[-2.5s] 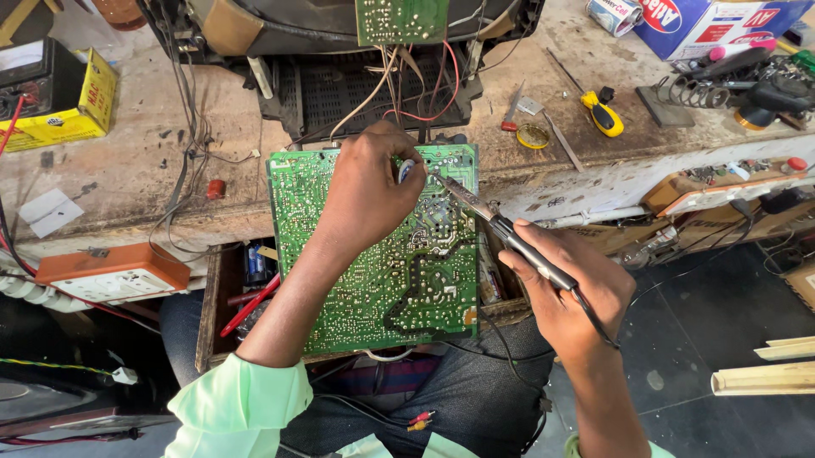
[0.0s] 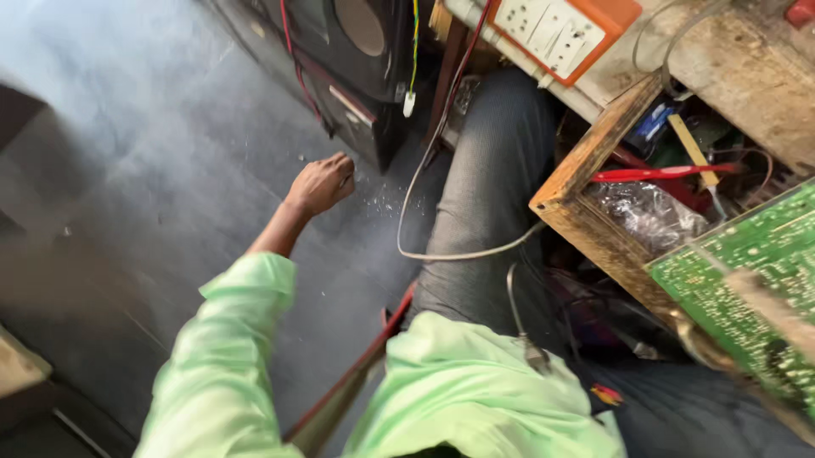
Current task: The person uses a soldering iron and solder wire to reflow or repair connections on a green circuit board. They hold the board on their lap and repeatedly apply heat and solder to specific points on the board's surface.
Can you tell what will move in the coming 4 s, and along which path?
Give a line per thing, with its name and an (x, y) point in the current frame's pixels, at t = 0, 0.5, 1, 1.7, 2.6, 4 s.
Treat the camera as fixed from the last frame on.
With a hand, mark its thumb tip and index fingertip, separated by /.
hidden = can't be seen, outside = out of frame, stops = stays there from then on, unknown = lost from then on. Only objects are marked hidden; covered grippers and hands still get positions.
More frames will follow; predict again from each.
small coil of solder wire: hidden (593, 148) outside outside outside outside
left hand: (352, 158)/(350, 150) (640, 145)/(645, 132) outside outside outside outside

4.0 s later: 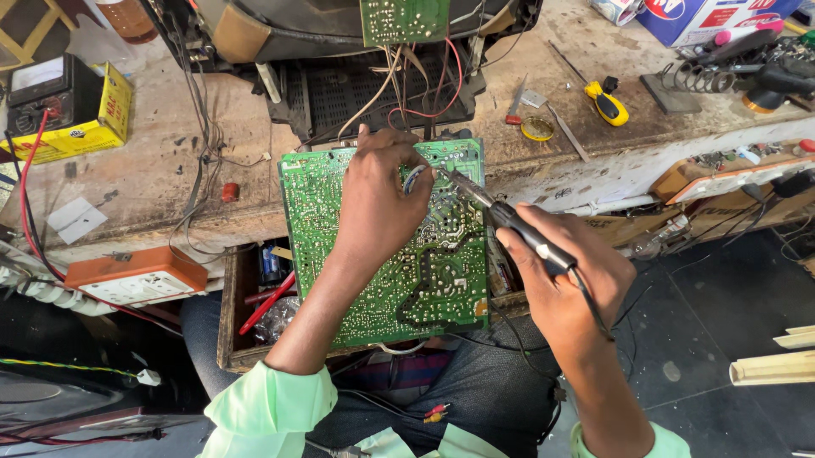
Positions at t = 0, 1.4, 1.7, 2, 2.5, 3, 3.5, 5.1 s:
soldering iron with black handle: (504, 215) (505, 205) (518, 189) (515, 202) (492, 219) (498, 219) (508, 216) (469, 243)
small coil of solder wire: (413, 179) (414, 187) (412, 185) (410, 183) (410, 183) (411, 185) (412, 188) (150, 373)
left hand: (426, 172)/(421, 168) (425, 182)/(422, 181) (425, 181)/(422, 179) (425, 178)/(421, 177) (424, 178)/(421, 176) (424, 179)/(421, 181) (428, 185)/(425, 183) (167, 361)/(163, 362)
right hand: (504, 230)/(527, 204) (503, 224)/(520, 187) (517, 202)/(538, 170) (507, 215)/(537, 188) (477, 232)/(513, 217) (496, 232)/(523, 209) (509, 230)/(532, 207) (490, 247)/(503, 254)

